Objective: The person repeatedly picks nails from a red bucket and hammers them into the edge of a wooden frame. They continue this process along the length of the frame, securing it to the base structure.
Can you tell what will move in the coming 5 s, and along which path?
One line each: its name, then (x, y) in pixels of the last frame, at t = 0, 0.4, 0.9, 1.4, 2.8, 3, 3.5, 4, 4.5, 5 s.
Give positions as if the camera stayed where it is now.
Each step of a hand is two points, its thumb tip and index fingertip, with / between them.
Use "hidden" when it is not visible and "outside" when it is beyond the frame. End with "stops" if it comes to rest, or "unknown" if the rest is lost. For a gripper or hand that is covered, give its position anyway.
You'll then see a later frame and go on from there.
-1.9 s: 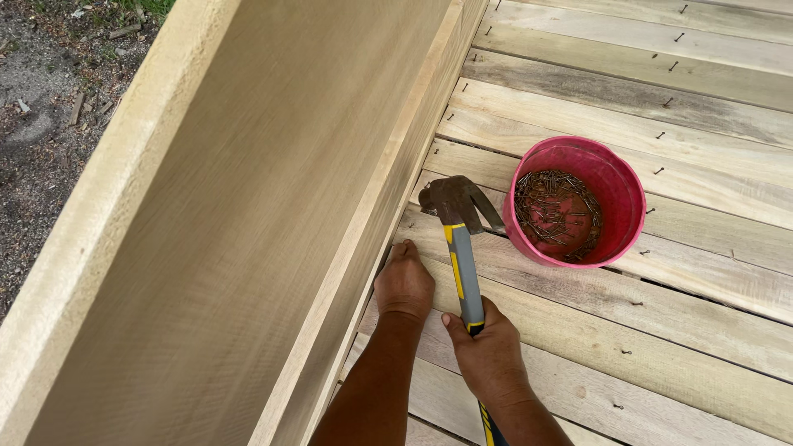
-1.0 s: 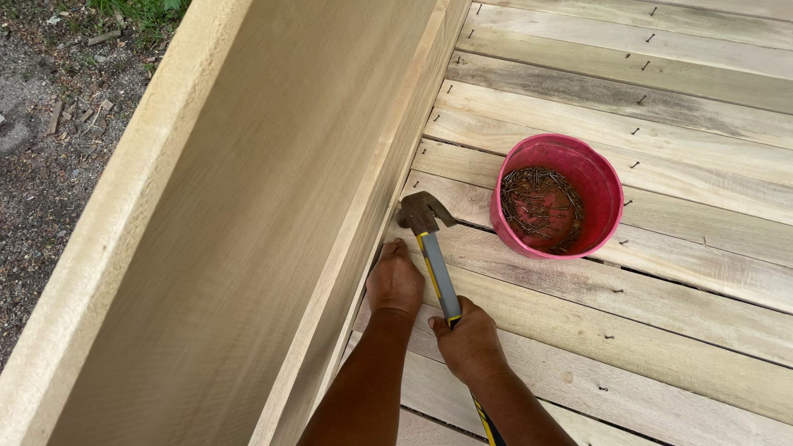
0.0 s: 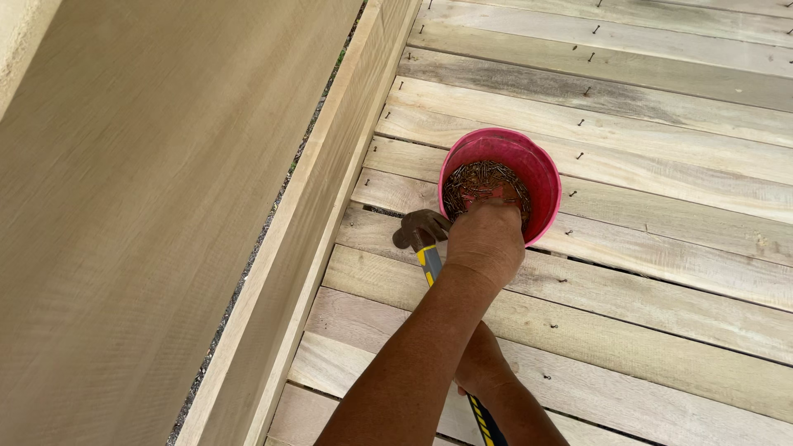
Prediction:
claw hammer with grey and yellow handle: (431, 264) (463, 318) (469, 305) (459, 295) (450, 303) (448, 301) (435, 301) (404, 306) (407, 307) (396, 294)
small dark nail: hidden hidden hidden hidden (400, 311) (379, 298) (376, 348) stops
small dark nail: hidden hidden hidden hidden hidden hidden (355, 300) (343, 266) stops
left hand: (511, 233)/(514, 226) (499, 211)/(498, 217) (471, 215)/(474, 207) (443, 187)/(458, 198) (403, 302)/(397, 303) (385, 295)/(382, 303) (361, 300)/(366, 290) (343, 262)/(345, 259) (345, 265)/(345, 267) (343, 266)/(345, 270)
right hand: (442, 340)/(451, 340) (450, 360)/(465, 367) (471, 355)/(489, 349) (470, 352)/(490, 351) (447, 365)/(466, 375) (446, 363)/(464, 370) (433, 365)/(451, 369) (411, 368)/(427, 374) (414, 364)/(430, 369) (400, 354)/(418, 356)

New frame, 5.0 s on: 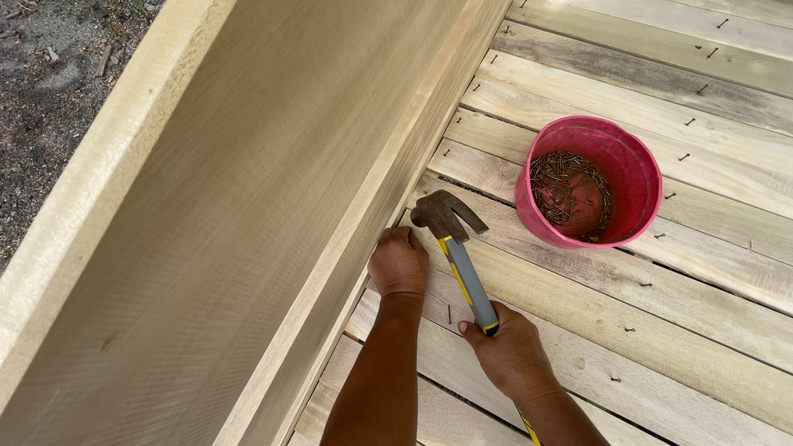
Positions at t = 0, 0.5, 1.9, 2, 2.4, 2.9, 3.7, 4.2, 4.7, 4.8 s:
claw hammer with grey and yellow handle: (463, 269) (468, 268) (447, 271) (453, 269) (449, 294) (452, 300) (452, 299) (435, 311) (438, 319) (430, 317)
small dark nail: (449, 313) (449, 313) hidden hidden (381, 293) hidden hidden (388, 278) (390, 265) hidden
left hand: (409, 233)/(409, 237) (406, 266)/(402, 256) (412, 320)/(420, 312) (396, 307)/(400, 300) (387, 278)/(391, 270) (391, 265)/(392, 262) (390, 266)/(390, 266) (389, 272)/(390, 269) (391, 307)/(383, 284) (389, 309)/(382, 284)
right hand: (461, 328)/(476, 334) (452, 326)/(468, 338) (445, 331)/(461, 331) (444, 332)/(460, 341) (440, 353)/(459, 354) (442, 360)/(459, 366) (444, 360)/(458, 371) (438, 369)/(453, 367) (433, 377)/(447, 378) (433, 374)/(448, 378)

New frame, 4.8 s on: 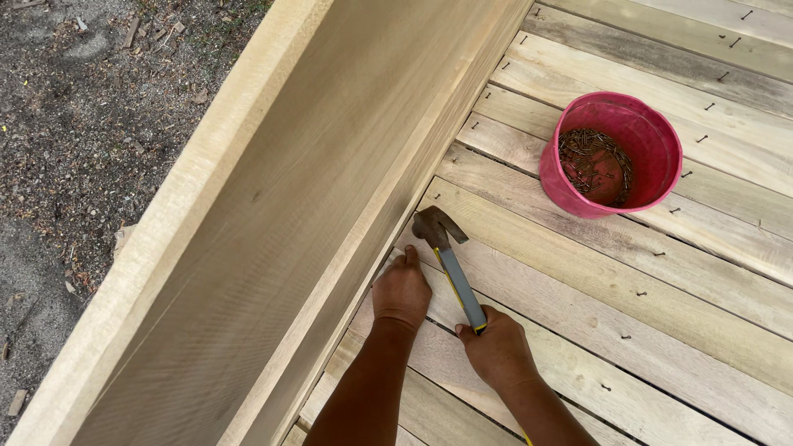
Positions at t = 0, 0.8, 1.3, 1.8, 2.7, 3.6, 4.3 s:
claw hammer with grey and yellow handle: (455, 275) (454, 271) (460, 267) (458, 275) (535, 259) (609, 284) (658, 237)
red plastic bucket of nails: (611, 155) (611, 155) (611, 155) (611, 155) (611, 155) (552, 152) (527, 186)
left hand: (413, 271)/(407, 247) (412, 271)/(408, 248) (413, 269)/(409, 246) (412, 268)/(409, 247) (470, 206)/(473, 198) (511, 194)/(527, 186) (523, 212)/(513, 197)
right hand: (457, 326)/(469, 332) (454, 327)/(467, 325) (458, 319)/(474, 315) (454, 330)/(469, 332) (521, 311)/(536, 317) (572, 324)/(582, 346) (634, 296)/(647, 313)

